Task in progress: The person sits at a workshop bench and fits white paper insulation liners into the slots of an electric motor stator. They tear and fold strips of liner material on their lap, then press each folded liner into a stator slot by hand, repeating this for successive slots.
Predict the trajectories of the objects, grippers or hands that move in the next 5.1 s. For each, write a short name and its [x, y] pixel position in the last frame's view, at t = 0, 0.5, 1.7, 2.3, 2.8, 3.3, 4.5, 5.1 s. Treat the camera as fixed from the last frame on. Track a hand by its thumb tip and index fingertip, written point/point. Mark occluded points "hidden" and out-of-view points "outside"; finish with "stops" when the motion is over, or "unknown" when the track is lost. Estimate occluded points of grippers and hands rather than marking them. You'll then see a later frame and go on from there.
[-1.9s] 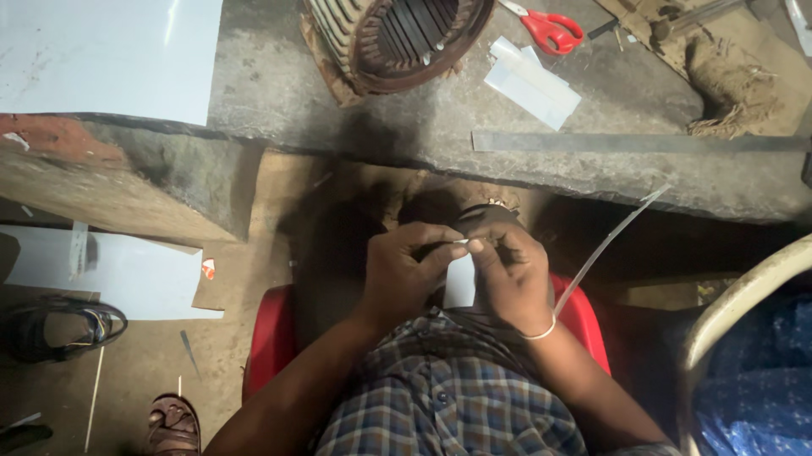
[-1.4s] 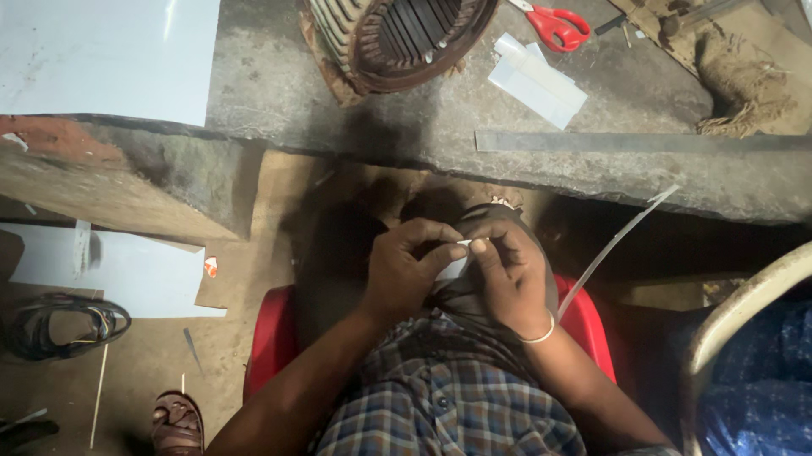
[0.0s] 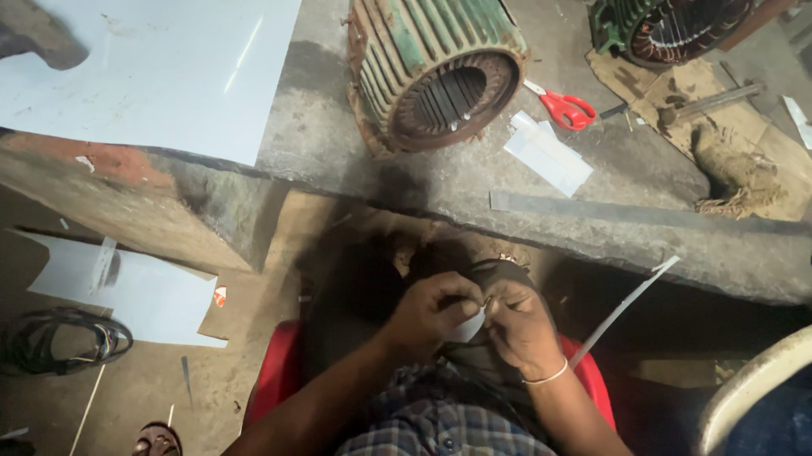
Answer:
white paper liner strip: [469, 324] [486, 324] [529, 287] [488, 337] [482, 326] stops
left hand: [474, 310]/[478, 307] [488, 314]/[487, 315] [470, 288]/[470, 286] [478, 299]/[473, 292] [483, 297]/[481, 286] [483, 296]/[481, 291] [475, 302]/[474, 304] [476, 305]/[475, 307]
right hand: [490, 305]/[490, 304] [494, 305]/[491, 301] [536, 278]/[549, 255] [498, 308]/[496, 301] [489, 299]/[485, 288] [490, 299]/[486, 295] [492, 297]/[484, 301] [486, 305]/[483, 303]

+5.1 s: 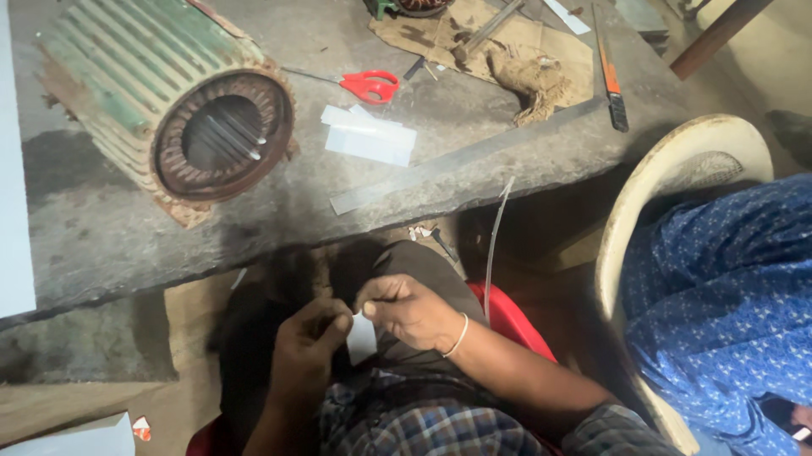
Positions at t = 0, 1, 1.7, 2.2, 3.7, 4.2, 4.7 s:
white paper liner strip: [362, 337] [281, 229] [276, 206] [282, 206] stops
long steel ruler: [472, 153] [481, 146] [453, 136] [444, 141] [466, 142] [446, 136] [444, 137]
left hand: [350, 321]/[352, 324] [309, 255]/[309, 248] [311, 234]/[313, 202] [317, 235]/[316, 206] [342, 240]/[323, 203] [322, 228]/[319, 204] [316, 233]/[308, 206]
right hand: [364, 313]/[361, 313] [374, 214]/[374, 187] [324, 195]/[309, 183] [307, 180]/[287, 165] [341, 188]/[331, 176] [321, 183]/[303, 168] [328, 200]/[311, 183]

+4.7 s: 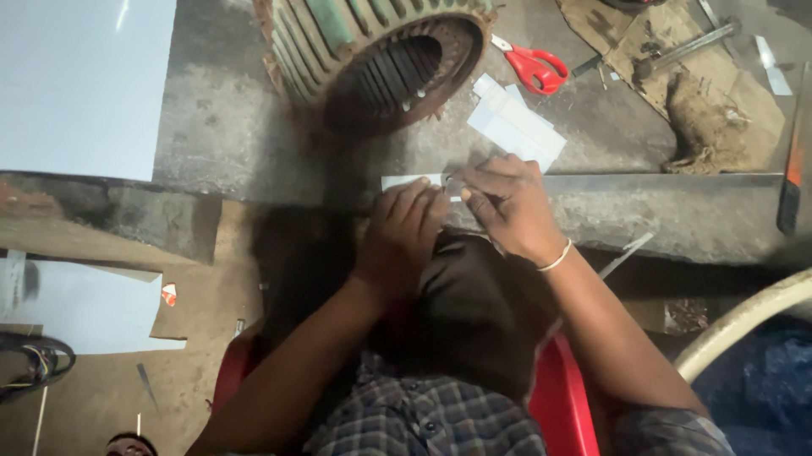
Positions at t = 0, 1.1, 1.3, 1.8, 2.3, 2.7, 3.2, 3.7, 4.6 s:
white paper liner strip: [419, 185] [388, 285] [372, 270] [383, 132] [383, 127] [382, 122] [381, 117] [379, 121] [385, 111]
long steel ruler: [619, 181] [592, 210] stops
left hand: [438, 225]/[442, 194] [377, 289]/[376, 258] [362, 277]/[363, 246] [350, 262]/[351, 241] [352, 267]/[356, 246] [353, 270]/[356, 247] [353, 265]/[355, 242] [357, 269]/[360, 249] [360, 266]/[363, 249]
right hand: [464, 195]/[455, 172] [378, 303]/[380, 267] [367, 286]/[371, 255] [375, 125]/[392, 110] [364, 125]/[384, 114] [364, 122]/[389, 89] [362, 121]/[383, 118] [387, 128]/[408, 121] [463, 92]/[468, 80]

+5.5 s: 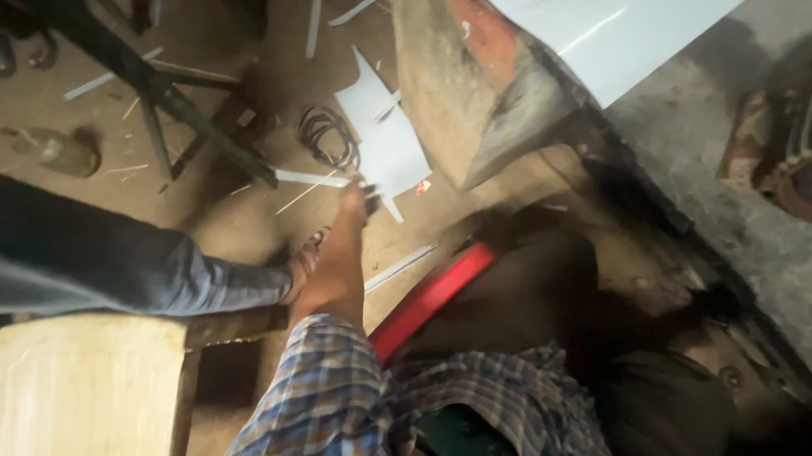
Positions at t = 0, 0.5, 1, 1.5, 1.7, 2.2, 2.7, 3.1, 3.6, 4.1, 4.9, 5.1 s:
white paper liner strip: hidden hidden hidden [663, 375] [642, 388] [635, 389] [601, 381] [596, 383] [606, 378] [580, 374] [582, 373] [574, 368]
left hand: [359, 150]/[378, 157] [293, 170]/[321, 177] [481, 134]/[483, 128] [683, 351]/[687, 334] [673, 360]/[674, 348] [667, 350]/[672, 348] [652, 354]/[660, 347] [651, 356]/[657, 351] [649, 358]/[653, 350] [634, 364]/[634, 366] [625, 356]/[625, 361] [618, 359]/[620, 361]
right hand: [740, 324]/[766, 314] [730, 363]/[749, 357] [717, 362]/[727, 358] [695, 358]/[697, 356] [693, 367]/[695, 365] [678, 372]/[689, 366] [648, 369]/[655, 358] [645, 371]/[649, 364] [655, 368]/[656, 363] [641, 372]/[634, 368] [632, 371]/[625, 365] [621, 365]/[616, 362]

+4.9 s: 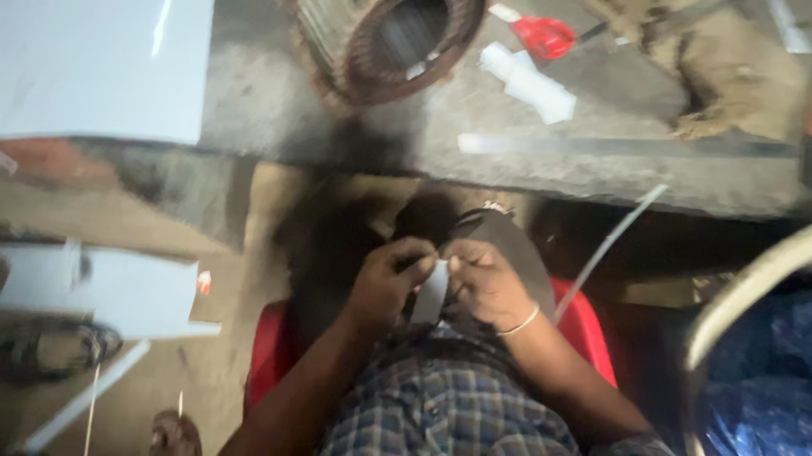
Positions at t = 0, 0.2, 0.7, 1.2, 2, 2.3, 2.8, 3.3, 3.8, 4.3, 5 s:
white paper liner strip: [431, 291] [427, 295] [429, 292] [430, 279] [452, 278] [420, 300] [432, 290] [443, 295] [441, 299] [440, 293] [431, 295]
left hand: [429, 264]/[434, 265] [428, 270]/[432, 268] [427, 273]/[429, 273] [419, 269]/[419, 266] [415, 261]/[415, 242] [419, 256]/[420, 242] [421, 256]/[427, 249] [431, 260]/[431, 251] [435, 269]/[435, 259] [436, 266]/[433, 257] [433, 267]/[435, 273]
right hand: [447, 262]/[441, 262] [438, 265]/[434, 268] [435, 267]/[433, 267] [438, 249]/[431, 257] [455, 247]/[462, 233] [433, 270]/[435, 252] [442, 264]/[444, 250] [446, 266]/[445, 251] [450, 263]/[446, 261] [450, 261]/[451, 258] [448, 262]/[443, 265]

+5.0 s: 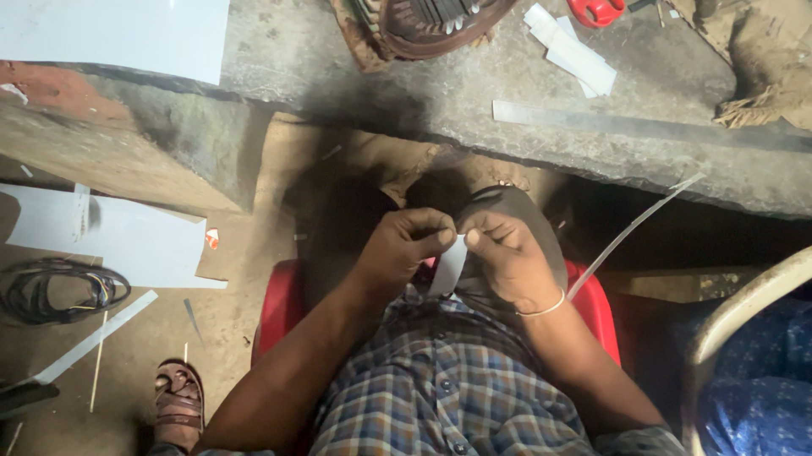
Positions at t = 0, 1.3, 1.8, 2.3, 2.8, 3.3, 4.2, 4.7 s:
white paper liner strip: [449, 266] [453, 261] [469, 163] [446, 103] [453, 89] [456, 95] [456, 103] [449, 97]
long steel ruler: [657, 129] [657, 129] [657, 129] [686, 112] [658, 98] [656, 84] [683, 114] [666, 111]
left hand: [454, 237]/[456, 243] [458, 242]/[461, 241] [461, 171]/[465, 171] [484, 160]/[483, 121] [480, 138]/[491, 104] [474, 137]/[486, 107] [453, 141]/[468, 120] [478, 142]/[489, 106]
right hand: [469, 234]/[463, 237] [479, 240]/[480, 242] [511, 177]/[519, 157] [521, 100]/[529, 80] [499, 96]/[494, 74] [495, 87]/[489, 66] [531, 98]/[534, 76] [505, 107]/[499, 88]

